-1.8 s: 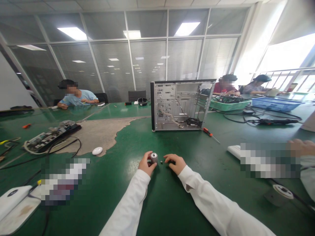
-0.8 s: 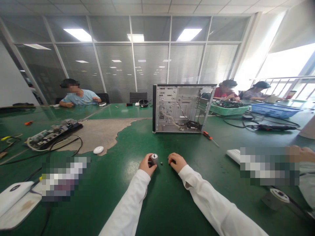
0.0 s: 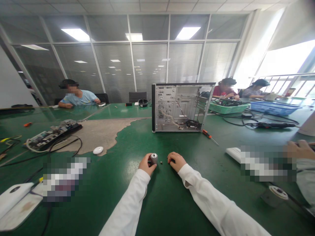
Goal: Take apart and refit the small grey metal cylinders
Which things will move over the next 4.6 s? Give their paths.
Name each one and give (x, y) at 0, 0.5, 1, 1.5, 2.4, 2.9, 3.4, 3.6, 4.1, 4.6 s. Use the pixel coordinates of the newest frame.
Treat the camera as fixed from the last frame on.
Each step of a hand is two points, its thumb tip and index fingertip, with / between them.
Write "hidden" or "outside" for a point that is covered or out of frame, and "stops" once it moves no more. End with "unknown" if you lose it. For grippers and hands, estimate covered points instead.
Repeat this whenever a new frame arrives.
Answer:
small grey metal cylinder: (154, 159) (154, 159) (154, 158) (154, 159) (154, 158) (154, 158) (156, 159) (163, 166) (224, 196) (295, 217)
left hand: (156, 165)/(154, 156) (155, 165)/(154, 156) (155, 165)/(154, 156) (155, 165)/(154, 156) (155, 165)/(154, 156) (155, 165)/(154, 156) (157, 166)/(155, 157) stops

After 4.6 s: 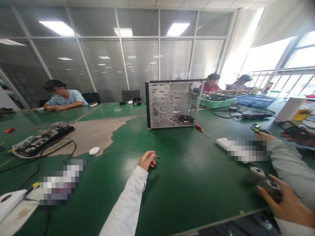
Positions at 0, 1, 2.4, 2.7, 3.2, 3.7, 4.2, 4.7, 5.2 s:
small grey metal cylinder: (270, 190) (247, 170) stops
small grey metal cylinder: (254, 176) (254, 176) (254, 176) (254, 176) (254, 176) (254, 176) (238, 162) (190, 150) (156, 157)
left hand: (154, 155)/(154, 153) (149, 151)/(150, 151) (149, 151)/(151, 151) (149, 151)/(151, 151) (149, 151)/(151, 151) (149, 151)/(151, 151) (149, 151)/(150, 151) (148, 151)/(150, 151) (146, 154)/(148, 151)
right hand: (260, 189)/(271, 175) (236, 166)/(258, 156) (251, 164)/(251, 159) (251, 163)/(252, 160) (251, 165)/(253, 164) unknown

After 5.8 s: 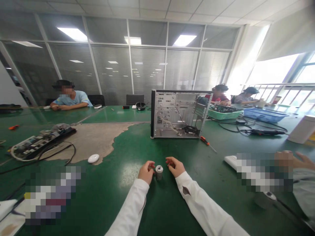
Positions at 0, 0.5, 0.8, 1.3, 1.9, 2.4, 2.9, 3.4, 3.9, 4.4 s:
small grey metal cylinder: (159, 172) (160, 172) (160, 171) (162, 165) (160, 170) (161, 169) (160, 169) (158, 168) (157, 167) (159, 165)
left hand: (151, 171)/(154, 164) (146, 168)/(148, 161) (150, 171)/(154, 164) (159, 175)/(158, 163) (162, 174)/(160, 165) (164, 174)/(163, 167) (162, 173)/(161, 167) (161, 170)/(159, 165) (157, 167)/(154, 164) (159, 169)/(155, 165)
right hand: (171, 167)/(166, 159) (163, 177)/(159, 166) (163, 174)/(160, 166) (167, 164)/(166, 160) (166, 165)/(165, 167) (164, 166)/(161, 172) (166, 165)/(160, 179) (165, 166)/(160, 178) (167, 170)/(163, 171) (166, 171)/(166, 163)

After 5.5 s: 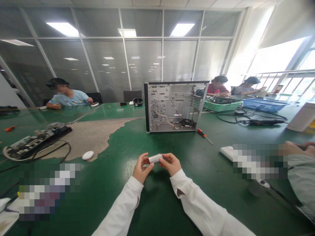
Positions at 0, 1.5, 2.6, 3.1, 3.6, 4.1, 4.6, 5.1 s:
small grey metal cylinder: (156, 159) (154, 166) (153, 165) (153, 166) (153, 166) (149, 163) stops
tiny dark metal insert: hidden hidden hidden (153, 161) (155, 155) (158, 169) stops
left hand: (153, 164)/(148, 155) (155, 172)/(153, 164) (155, 172)/(154, 163) (156, 173)/(155, 163) (155, 172)/(154, 163) (152, 169)/(150, 160) stops
right hand: (160, 159)/(163, 157) (156, 169)/(154, 158) (158, 163)/(157, 159) (156, 164)/(154, 162) (158, 159)/(156, 157) (161, 168)/(159, 167) (167, 160)/(165, 158) (166, 161)/(164, 160)

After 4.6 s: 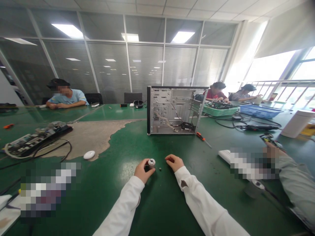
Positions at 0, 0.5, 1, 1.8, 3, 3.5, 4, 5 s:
small grey metal cylinder: (151, 164) (151, 164) (151, 164) (153, 165) (225, 189) (244, 194) (262, 199) (262, 199)
right hand: (168, 161)/(166, 160) (167, 162)/(165, 161) (165, 164)/(163, 162) (159, 170)/(156, 160) (207, 190)/(213, 177) unknown

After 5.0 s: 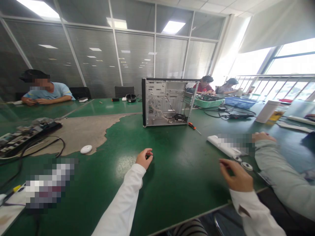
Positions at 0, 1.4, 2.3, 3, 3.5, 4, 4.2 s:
small grey metal cylinder: (236, 161) (236, 161) (231, 161) (159, 157) (150, 156) (152, 154) (152, 154)
right hand: (220, 165)/(219, 160) (246, 167)/(246, 164) (230, 158)/(229, 155) (160, 158)/(155, 149) (158, 157)/(154, 145) (155, 160)/(150, 150) (156, 159)/(151, 150)

